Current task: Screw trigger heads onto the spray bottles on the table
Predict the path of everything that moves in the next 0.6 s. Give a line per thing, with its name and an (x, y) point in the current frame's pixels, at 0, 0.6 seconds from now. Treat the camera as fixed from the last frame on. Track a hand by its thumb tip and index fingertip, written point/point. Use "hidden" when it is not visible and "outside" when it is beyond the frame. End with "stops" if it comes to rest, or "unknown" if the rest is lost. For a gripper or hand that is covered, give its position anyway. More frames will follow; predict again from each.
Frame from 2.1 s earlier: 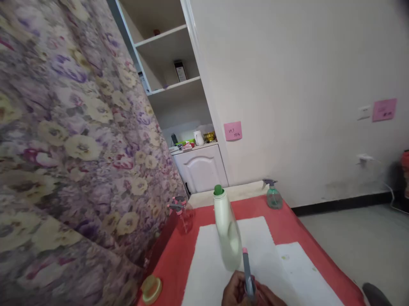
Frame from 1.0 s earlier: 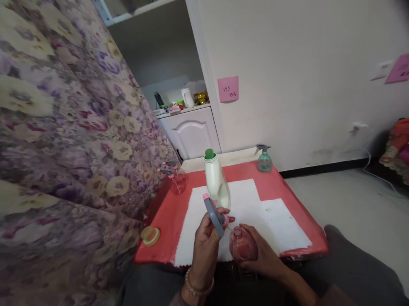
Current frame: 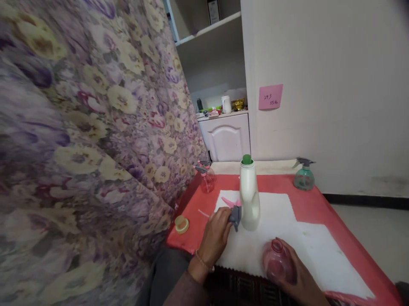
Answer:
grey and pink trigger head: (235, 215) (219, 217)
left hand: (230, 223)/(234, 215) (211, 223)/(218, 217)

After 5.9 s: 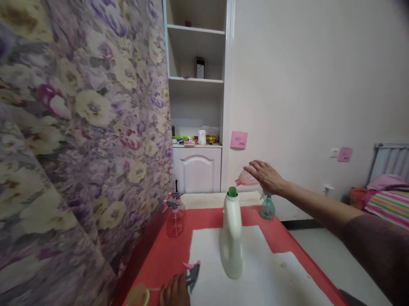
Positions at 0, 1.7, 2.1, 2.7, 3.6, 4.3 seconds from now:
pink translucent spray bottle: (249, 178) (240, 178) (245, 180) (268, 288) stops
grey and pink trigger head: hidden hidden hidden hidden (222, 235) (258, 230)
right hand: (262, 176)/(244, 168) (246, 178)/(234, 173) (258, 185)/(243, 171) outside/(269, 269) outside/(272, 267) outside/(272, 266)

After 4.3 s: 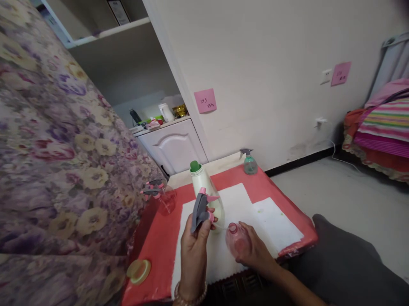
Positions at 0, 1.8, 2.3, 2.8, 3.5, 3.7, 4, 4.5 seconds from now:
grey and pink trigger head: (201, 211) hidden hidden (225, 216) (228, 216) (226, 215) stops

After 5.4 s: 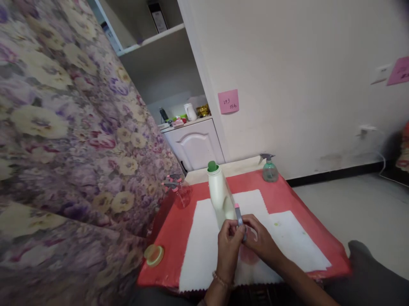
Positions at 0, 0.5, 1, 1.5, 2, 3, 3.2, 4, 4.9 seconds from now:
pink translucent spray bottle: (248, 252) (250, 250) (250, 250) (250, 250) (251, 251) (251, 251) (251, 251) (249, 243) (252, 243)
left hand: (243, 226)/(242, 227) (244, 225)/(243, 227) (245, 225)/(243, 227) (244, 224)/(243, 227) (245, 225)/(244, 228) (244, 224)/(243, 226) (245, 225)/(244, 226) (237, 232)/(240, 228) (263, 260)/(247, 228)
right hand: (240, 233)/(239, 226) (243, 233)/(239, 227) (243, 232)/(243, 227) (242, 234)/(241, 224) (243, 233)/(241, 227) (244, 234)/(241, 225) (243, 233)/(242, 226) (247, 256)/(245, 224) (269, 253)/(252, 223)

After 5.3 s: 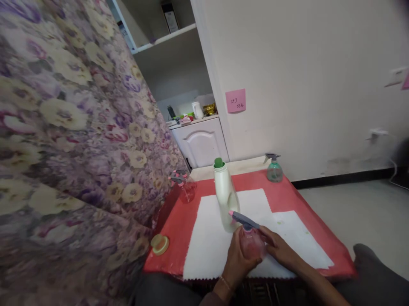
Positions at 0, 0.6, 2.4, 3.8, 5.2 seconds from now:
pink translucent spray bottle: (252, 244) (234, 246) hidden (180, 207) (181, 203)
grey and pink trigger head: (243, 220) (223, 222) hidden (170, 192) (171, 190)
left hand: (261, 263)/(245, 227) (242, 259)/(229, 229) unknown
right hand: (263, 248)/(250, 226) (259, 248)/(252, 237) unknown

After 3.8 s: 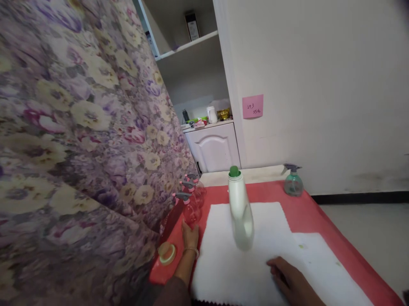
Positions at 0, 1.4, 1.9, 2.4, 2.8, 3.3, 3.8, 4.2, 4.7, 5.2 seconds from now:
green spray bottle with grey trigger: (293, 183) hidden (296, 176) (300, 201) (276, 251) (274, 258) (273, 258) (273, 257) (275, 258) (276, 259)

